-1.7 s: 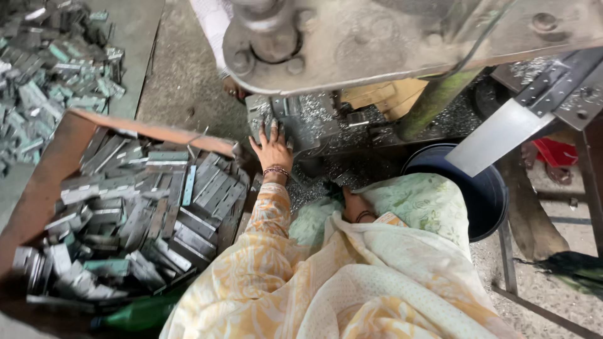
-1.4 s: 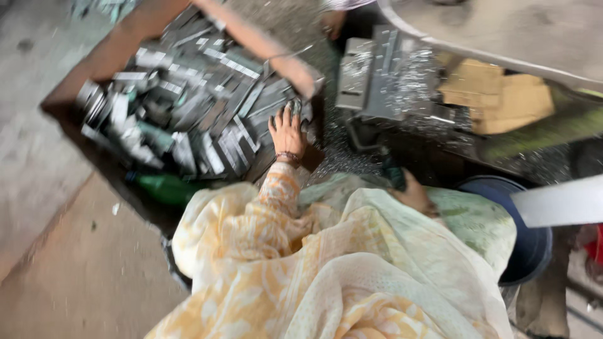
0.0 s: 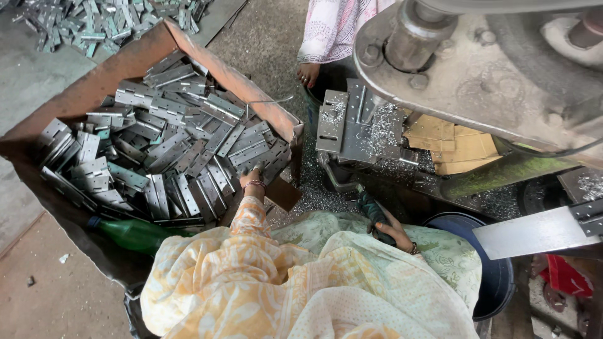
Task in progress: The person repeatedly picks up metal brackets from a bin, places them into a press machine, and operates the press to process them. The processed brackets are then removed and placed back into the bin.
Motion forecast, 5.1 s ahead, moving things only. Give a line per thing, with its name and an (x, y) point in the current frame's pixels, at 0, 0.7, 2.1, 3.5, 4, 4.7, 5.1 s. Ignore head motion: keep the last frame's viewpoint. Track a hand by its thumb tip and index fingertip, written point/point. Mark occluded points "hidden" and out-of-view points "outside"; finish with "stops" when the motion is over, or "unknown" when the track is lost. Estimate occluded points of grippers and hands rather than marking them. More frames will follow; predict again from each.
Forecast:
press lever with dark grip: (373, 213) (373, 214) (381, 214) (388, 219) (383, 221) (370, 215) (375, 212)
steel hinge bracket: hidden hidden (260, 140) (361, 122) (362, 127) (364, 126) (358, 126)
left hand: (259, 162)/(249, 161) (268, 164)/(246, 166) (261, 163)/(265, 144) (350, 161)/(360, 154) (354, 160)/(359, 155) (359, 165)/(362, 154) (351, 156)/(347, 147)
right hand: (378, 225)/(373, 204) (374, 227)/(372, 205) (381, 220)/(377, 201) (392, 222)/(387, 205) (384, 230)/(386, 211) (373, 234)/(380, 223) (373, 228)/(383, 215)

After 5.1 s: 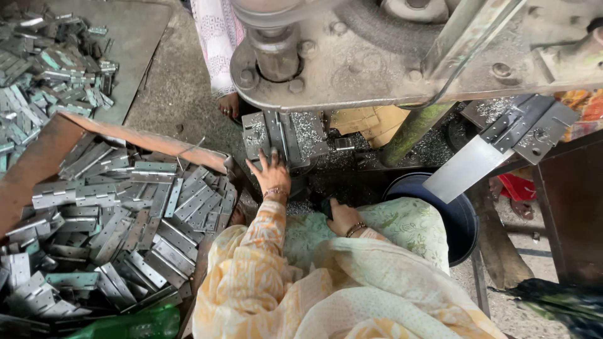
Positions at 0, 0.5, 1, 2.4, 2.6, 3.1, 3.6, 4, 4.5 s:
press lever with dark grip: (327, 206) (324, 214) (324, 213) (323, 214) (324, 215) (321, 213) (323, 206) (325, 207) (325, 183)
steel hinge bracket: (280, 138) (281, 140) (280, 141) (277, 130) (279, 133) (276, 133) (280, 137) (283, 147) (293, 159)
left hand: (284, 167)/(280, 160) (284, 162)/(277, 157) (288, 161)/(278, 162) (282, 160)/(278, 147) (280, 154)/(276, 143) (279, 146)/(273, 136) (287, 164)/(279, 151) (282, 182)/(281, 172) (281, 173)/(281, 165)
right hand: (331, 221)/(335, 206) (329, 224)/(334, 210) (327, 226)/(334, 214) (328, 227)/(332, 212) (329, 226)/(333, 211) (328, 228)/(332, 210) (331, 219)/(333, 208) (332, 220)/(334, 207) (321, 189)/(328, 178)

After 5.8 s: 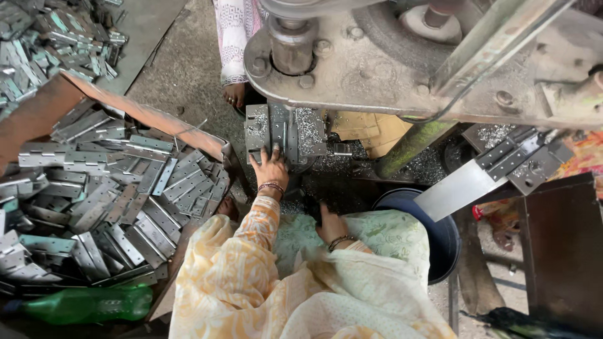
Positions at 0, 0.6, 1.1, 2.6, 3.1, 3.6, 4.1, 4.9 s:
steel hinge bracket: (284, 136) (281, 130) (282, 126) (278, 105) (279, 113) stops
steel hinge bracket: hidden hidden hidden hidden (129, 240) (129, 240) (124, 232) (251, 137)
left hand: (284, 164)/(281, 156) (283, 160)/(278, 149) (282, 157)/(278, 145) (281, 136)/(277, 125) (215, 178)/(204, 167) (171, 222)/(152, 223) (149, 239)/(131, 233) (255, 154)/(245, 138)
right hand: (318, 227)/(323, 205) (314, 219)/(321, 202) (313, 225)/(321, 207) (311, 222)/(320, 205) (315, 216)/(317, 198) (324, 210)/(321, 196) (325, 210)/(321, 196) (322, 217)/(320, 201)

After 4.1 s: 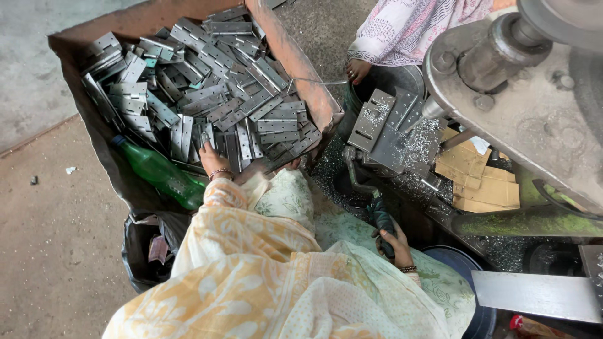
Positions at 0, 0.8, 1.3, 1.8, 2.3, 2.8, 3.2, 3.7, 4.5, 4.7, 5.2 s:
steel hinge bracket: (207, 137) (369, 126) (406, 143) (407, 137) (410, 135) (412, 136) (406, 137) (404, 134) (407, 132) (413, 127) (410, 124)
left hand: (217, 153)/(207, 139) (353, 139)/(354, 120) (374, 180)/(384, 161) (375, 164)/(384, 157) (377, 161)/(389, 152) (377, 164)/(388, 148) (377, 160)/(374, 150) (376, 159)/(379, 143) (379, 154)/(382, 140) (380, 150)/(386, 137) (388, 139)/(393, 125)
right hand: (383, 231)/(384, 215) (374, 235)/(379, 218) (375, 233)/(378, 218) (374, 236)/(384, 224) (374, 237)/(383, 225) (367, 235)/(380, 226) stops

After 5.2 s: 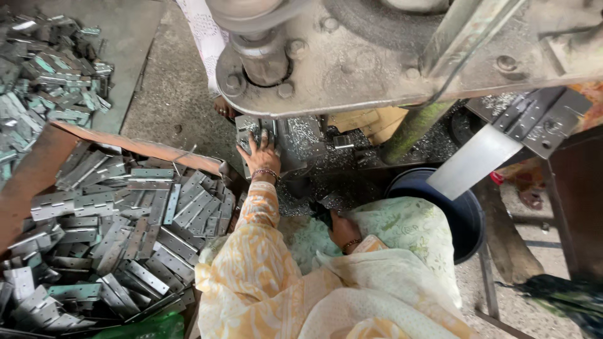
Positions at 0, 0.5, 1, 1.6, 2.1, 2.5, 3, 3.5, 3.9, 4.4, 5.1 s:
steel hinge bracket: (273, 132) (276, 130) (282, 153) (292, 165) (302, 158) (287, 155) (282, 152) (281, 146) (278, 142) stops
left hand: (276, 150)/(273, 136) (280, 150)/(275, 137) (287, 185)/(282, 173) (277, 177)/(276, 168) (275, 167)/(274, 160) (279, 176)/(273, 158) (293, 180)/(284, 167) (288, 177)/(282, 165) (287, 175)/(281, 165) (286, 173)/(279, 161) (282, 165)/(276, 158)
right hand: (331, 228)/(332, 211) (334, 225)/(335, 210) (335, 221)/(335, 209) (329, 224)/(334, 209) (320, 166)/(325, 158) (306, 179)/(301, 166) (321, 211)/(323, 190) (334, 229)/(335, 209) (330, 224)/(331, 206) stops

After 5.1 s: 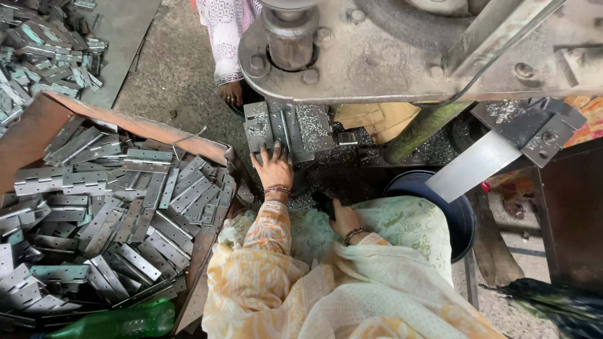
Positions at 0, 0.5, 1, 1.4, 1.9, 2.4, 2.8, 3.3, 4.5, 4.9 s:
steel hinge bracket: (285, 132) (287, 134) (287, 127) (286, 122) (286, 126) (288, 125) (291, 125) (286, 120) stops
left hand: (289, 157)/(283, 149) (293, 162)/(285, 151) (294, 160)/(287, 152) (294, 153)/(286, 140) (290, 164)/(286, 152) (295, 165)/(289, 149) (295, 167)/(287, 151) (292, 141)/(282, 128) (290, 145)/(280, 132) (292, 146)/(280, 133)

